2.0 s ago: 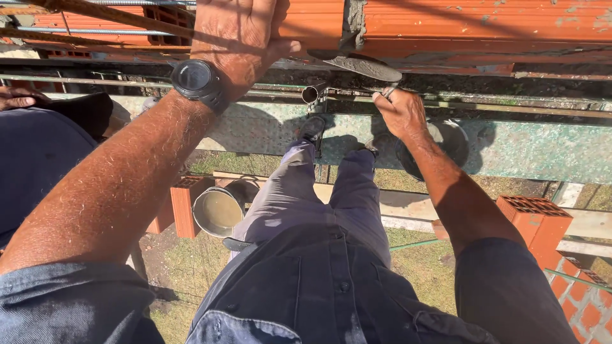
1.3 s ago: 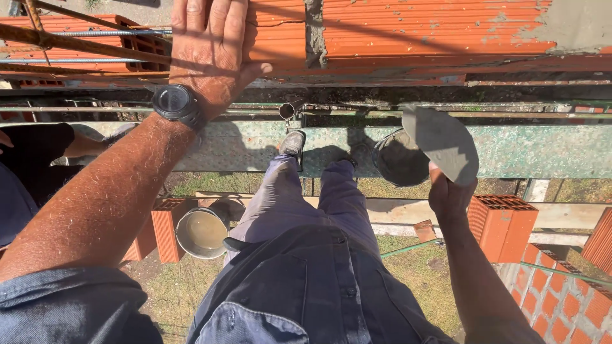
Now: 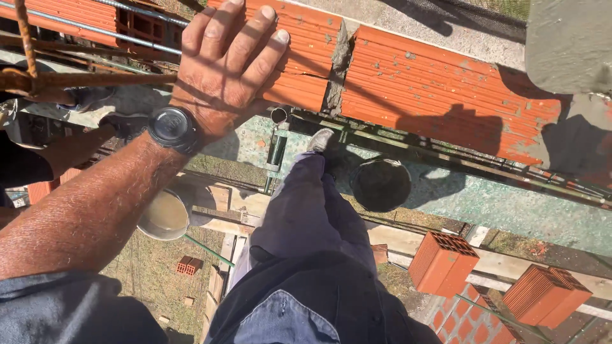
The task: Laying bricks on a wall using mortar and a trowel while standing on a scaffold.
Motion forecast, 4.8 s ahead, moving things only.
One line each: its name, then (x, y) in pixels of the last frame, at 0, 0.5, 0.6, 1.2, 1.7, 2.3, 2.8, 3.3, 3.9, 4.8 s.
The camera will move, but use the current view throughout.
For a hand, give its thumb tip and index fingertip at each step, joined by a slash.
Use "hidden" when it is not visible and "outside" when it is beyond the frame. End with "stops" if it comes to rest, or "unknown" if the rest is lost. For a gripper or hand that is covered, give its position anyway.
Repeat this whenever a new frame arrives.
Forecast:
steel masonry trowel with wooden handle: (450, 88) outside outside outside outside (346, 31) (313, 27) (343, 1) (350, 34) (540, 56)
left hand: (283, 60)/(282, 35) (278, 58)/(286, 35) (277, 61)/(289, 40) (286, 70)/(291, 44) (290, 76)/(293, 51) (292, 67)/(297, 43) (294, 72)/(299, 46) (291, 72)/(298, 49) (278, 68)/(295, 52) (287, 65)/(287, 41)

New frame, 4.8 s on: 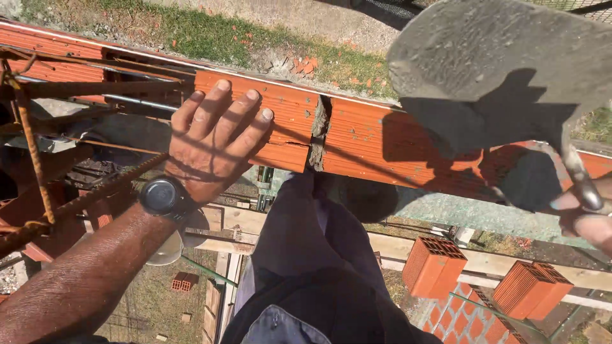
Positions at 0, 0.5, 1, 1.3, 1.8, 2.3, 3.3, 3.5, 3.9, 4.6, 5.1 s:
steel masonry trowel with wooden handle: (502, 81) (494, 148) (455, 194) (400, 189) (344, 181) (352, 190) (320, 146) (329, 144) (316, 132) (341, 153) (319, 141)
right hand: (563, 215)/(562, 215) (480, 246)/(497, 223) (482, 270)/(467, 267) (433, 260)/(410, 263) (381, 258)/(366, 263) (377, 287)/(363, 281) (351, 241)/(339, 245) (352, 246)/(339, 248) (352, 231)/(335, 234) (361, 241)/(351, 234) (342, 231)/(331, 237)

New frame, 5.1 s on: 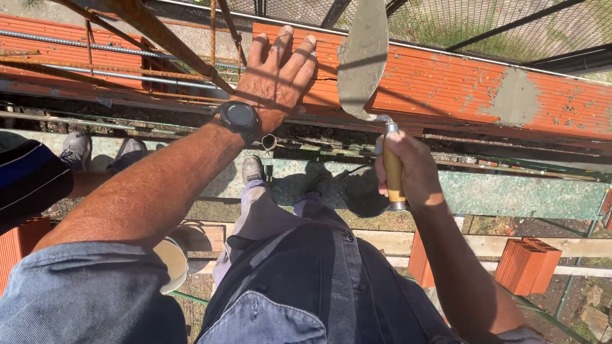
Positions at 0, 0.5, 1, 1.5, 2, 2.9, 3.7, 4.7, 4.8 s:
steel masonry trowel with wooden handle: (362, 65) (389, 75) (358, 70) (344, 68) (357, 83) (300, 156) (336, 133) (344, 145) (324, 170)
left hand: (300, 83)/(309, 58) (297, 78)/(307, 59) (299, 102)/(308, 58) (298, 108)/(310, 54) (297, 113)/(310, 55) (302, 110)/(305, 66) (304, 113)/(309, 58) (303, 107)/(309, 52) (310, 104)/(310, 49)
right hand: (389, 137)/(377, 151) (409, 153)/(392, 164) (389, 143)/(375, 155) (376, 138)/(368, 150) (383, 140)/(380, 152) (331, 177)/(339, 181) (364, 151)/(369, 150) (383, 181)/(380, 198) (356, 202)/(367, 214)

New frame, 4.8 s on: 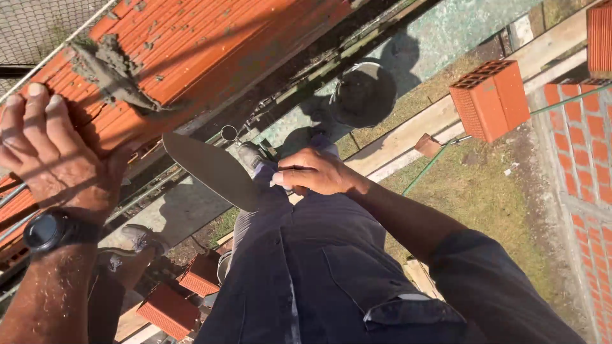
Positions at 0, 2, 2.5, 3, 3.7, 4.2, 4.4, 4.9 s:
steel masonry trowel with wooden handle: (220, 177) (376, 105) (408, 126) (392, 36) (225, 36) (184, 105) (176, 103) (163, 127)
right hand: (281, 179)/(305, 179) (372, 125)/(370, 133) (411, 159)/(406, 174) (438, 119)/(444, 133) (320, 99)/(328, 109) (244, 132)/(255, 139) (243, 134)/(261, 150) (229, 143)/(253, 165)

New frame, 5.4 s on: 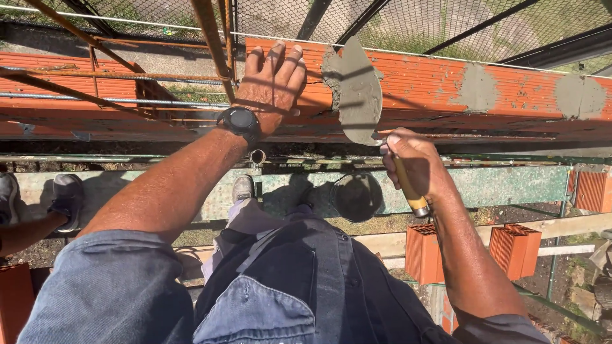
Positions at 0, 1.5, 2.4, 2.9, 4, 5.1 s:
steel masonry trowel with wooden handle: (360, 100) (366, 95) (348, 102) (346, 106) (370, 102) (339, 104)
left hand: (299, 105)/(300, 64) (302, 111)/(304, 63) (295, 86)/(302, 65) (299, 114)/(302, 64) (298, 110)/(301, 63) (302, 110)/(302, 45)
right hand: (391, 138)/(381, 146) (393, 138)/(393, 148) (381, 137)/(385, 151) (386, 138)/(380, 133) (404, 138)/(414, 159) (359, 146)/(366, 157)

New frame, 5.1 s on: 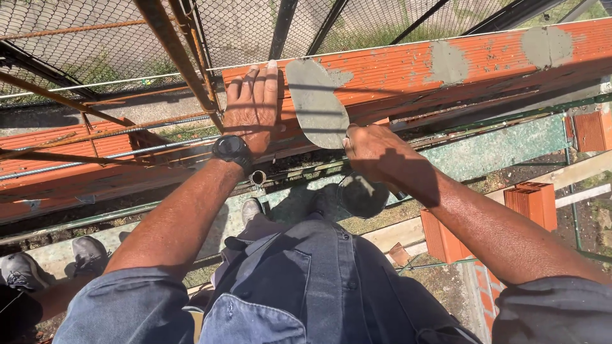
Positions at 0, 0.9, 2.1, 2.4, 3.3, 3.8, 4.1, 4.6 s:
steel masonry trowel with wooden handle: (319, 110) (368, 116) (318, 166) (384, 191) (348, 83) (323, 55) (324, 55) (319, 51)
left hand: (287, 124)/(271, 65) (281, 129)/(267, 64) (281, 129)/(267, 70) (281, 133)/(272, 78) (274, 105)/(274, 84) (283, 122)/(274, 84) (272, 104)/(275, 83) (286, 129)/(275, 85)
right hand: (348, 144)/(357, 152) (390, 161)/(402, 174) (326, 186)/(333, 195) (393, 221)/(388, 228) (392, 138)/(387, 148) (369, 110)/(368, 124) (368, 113)/(366, 125) (354, 106)/(356, 124)

